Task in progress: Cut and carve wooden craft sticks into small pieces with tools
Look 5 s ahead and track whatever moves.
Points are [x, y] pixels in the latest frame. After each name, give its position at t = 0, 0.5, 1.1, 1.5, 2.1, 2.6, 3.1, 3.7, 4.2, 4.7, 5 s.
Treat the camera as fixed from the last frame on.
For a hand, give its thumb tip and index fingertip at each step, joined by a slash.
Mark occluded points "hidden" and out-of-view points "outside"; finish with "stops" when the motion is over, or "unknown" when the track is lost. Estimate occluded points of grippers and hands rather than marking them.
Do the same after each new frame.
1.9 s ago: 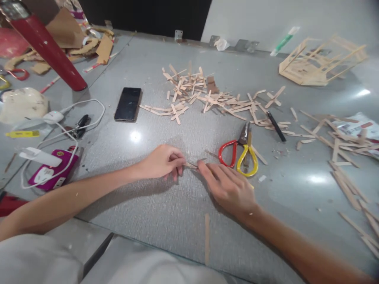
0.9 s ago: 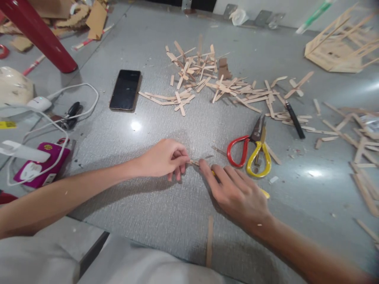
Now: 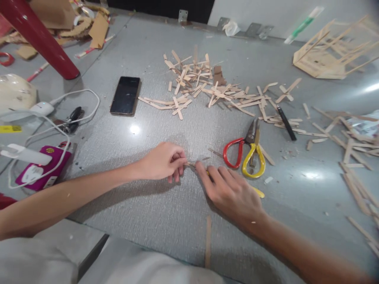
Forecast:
notched wooden craft stick: [191, 164] [191, 164] [191, 163] [191, 162] [191, 163] [191, 163] [190, 153] [222, 179] [225, 185] [215, 187] [212, 186]
yellow and black utility knife: [225, 179] [225, 179] [226, 180] [225, 179] [226, 180] [226, 180] [234, 186] [251, 198] [252, 197] [242, 202] [238, 202]
left hand: [188, 161]/[183, 171] [187, 161]/[184, 170] [188, 161]/[185, 169] [188, 160]/[185, 169] [188, 162]/[184, 170] [189, 162]/[185, 170] [187, 153]/[184, 162] [199, 192]/[211, 194] [210, 201]/[213, 195] [209, 207]/[201, 203] [205, 205]/[195, 207]
right hand: [209, 174]/[199, 164] [207, 174]/[200, 164] [210, 171]/[202, 161] [209, 172]/[201, 162] [209, 173]/[202, 163] [208, 173]/[200, 164] [207, 171]/[206, 160] [234, 175]/[229, 177] [231, 177]/[224, 182] [218, 179]/[215, 190] [213, 181]/[212, 191]

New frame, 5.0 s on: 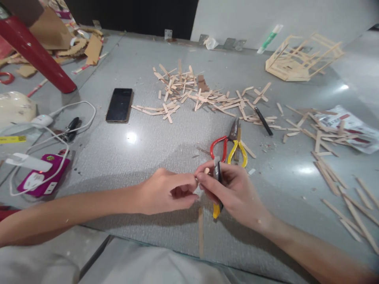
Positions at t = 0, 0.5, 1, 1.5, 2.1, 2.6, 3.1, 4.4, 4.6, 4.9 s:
notched wooden craft stick: [198, 178] [202, 179] [200, 177] [202, 179] [200, 179] [202, 177] [192, 162] [180, 162] stops
yellow and black utility knife: [217, 188] [223, 185] [221, 187] [228, 186] [227, 186] [229, 185] [225, 165] [211, 175] stops
left hand: [194, 196]/[185, 198] [196, 192]/[193, 187] [190, 186]/[190, 190] [190, 176]/[192, 185] [193, 180]/[193, 192] [197, 176]/[194, 184] [184, 168]/[184, 177] [177, 161]/[173, 171] stops
right hand: [196, 172]/[198, 182] [201, 166]/[202, 177] [201, 167]/[202, 179] [211, 170]/[208, 176] [208, 176]/[205, 181] [210, 172]/[206, 176] [206, 163]/[210, 150] [196, 172]/[187, 162] stops

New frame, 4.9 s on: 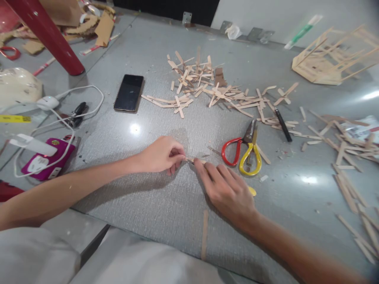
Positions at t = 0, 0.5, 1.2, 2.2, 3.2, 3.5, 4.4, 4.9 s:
notched wooden craft stick: [189, 159] [189, 159] [189, 159] [189, 158] [189, 158] [190, 144] [232, 180] [231, 177]
yellow and black utility knife: [222, 176] [223, 175] [222, 175] [223, 176] [222, 176] [232, 173] [283, 207] [275, 206]
left hand: [185, 158]/[181, 168] [185, 158]/[181, 167] [185, 158]/[180, 167] [185, 158]/[180, 167] [186, 156]/[181, 167] [185, 147]/[181, 156] [213, 193]/[211, 186] [208, 194]/[220, 186]
right hand: [205, 171]/[197, 159] [204, 171]/[198, 161] [203, 170]/[196, 160] [203, 171]/[197, 160] [203, 169]/[197, 159] [218, 166]/[212, 156] [259, 182]/[241, 175] [246, 172]/[234, 167]

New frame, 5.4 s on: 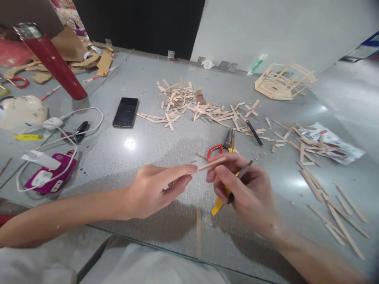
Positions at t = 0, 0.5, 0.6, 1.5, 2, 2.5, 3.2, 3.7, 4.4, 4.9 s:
notched wooden craft stick: [204, 167] [181, 165] stops
yellow and black utility knife: [231, 189] [209, 176] stops
left hand: [187, 176]/[193, 175] [179, 163]/[177, 170] stops
right hand: [213, 164]/[208, 159] [197, 171]/[188, 164] stops

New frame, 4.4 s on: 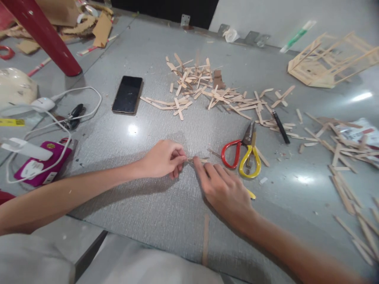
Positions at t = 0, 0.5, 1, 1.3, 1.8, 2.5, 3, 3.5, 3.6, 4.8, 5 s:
notched wooden craft stick: [191, 160] [191, 161] [190, 160] [190, 160] [190, 160] [198, 156] [225, 181] [226, 191] [225, 191] [228, 185] [223, 188]
yellow and black utility knife: [223, 178] [222, 179] [222, 178] [222, 178] [222, 178] [229, 172] [256, 198] [257, 205] [256, 203] [247, 211] [247, 210]
left hand: [187, 159]/[184, 167] [186, 158]/[184, 166] [187, 158]/[184, 167] [186, 158]/[184, 166] [186, 158]/[184, 166] [193, 157]/[194, 163] [208, 194]/[210, 187] [211, 199]/[226, 195] [209, 196]/[227, 197] [201, 200]/[222, 200] [197, 194]/[218, 202]
right hand: [207, 171]/[197, 159] [207, 172]/[198, 160] [206, 172]/[198, 161] [207, 172]/[197, 160] [207, 172]/[198, 161] [207, 167]/[209, 154] [237, 173]/[236, 174] [235, 181]/[229, 189] [233, 181]/[228, 189] [225, 182]/[220, 191] [224, 181]/[220, 192]

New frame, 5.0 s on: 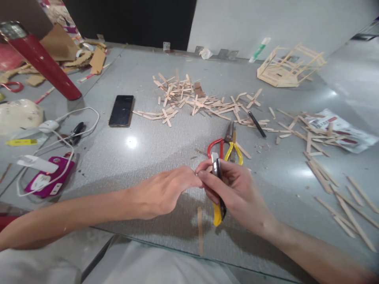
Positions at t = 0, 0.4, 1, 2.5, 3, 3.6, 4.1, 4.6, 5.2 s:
notched wooden craft stick: [201, 177] [199, 179] [197, 172] [190, 159] [188, 158] [185, 158] [187, 156] [189, 158] [186, 159]
yellow and black utility knife: [218, 189] [221, 189] [221, 182] [222, 205] [217, 195] [210, 184] [218, 198] [222, 205] [214, 196]
left hand: [184, 186]/[201, 190] [181, 183]/[191, 192] [190, 173]/[190, 183] [178, 169]/[185, 169] [187, 165]/[187, 174] [189, 165]/[186, 172] [183, 166]/[184, 170] [182, 169]/[184, 171] [185, 165]/[185, 173]
right hand: [197, 169]/[200, 180] [202, 170]/[204, 182] [206, 165]/[204, 164] [199, 176]/[186, 163] [199, 175]/[188, 162] [197, 177]/[186, 164] [197, 175]/[187, 162] [198, 176]/[184, 165] [198, 177]/[185, 167]

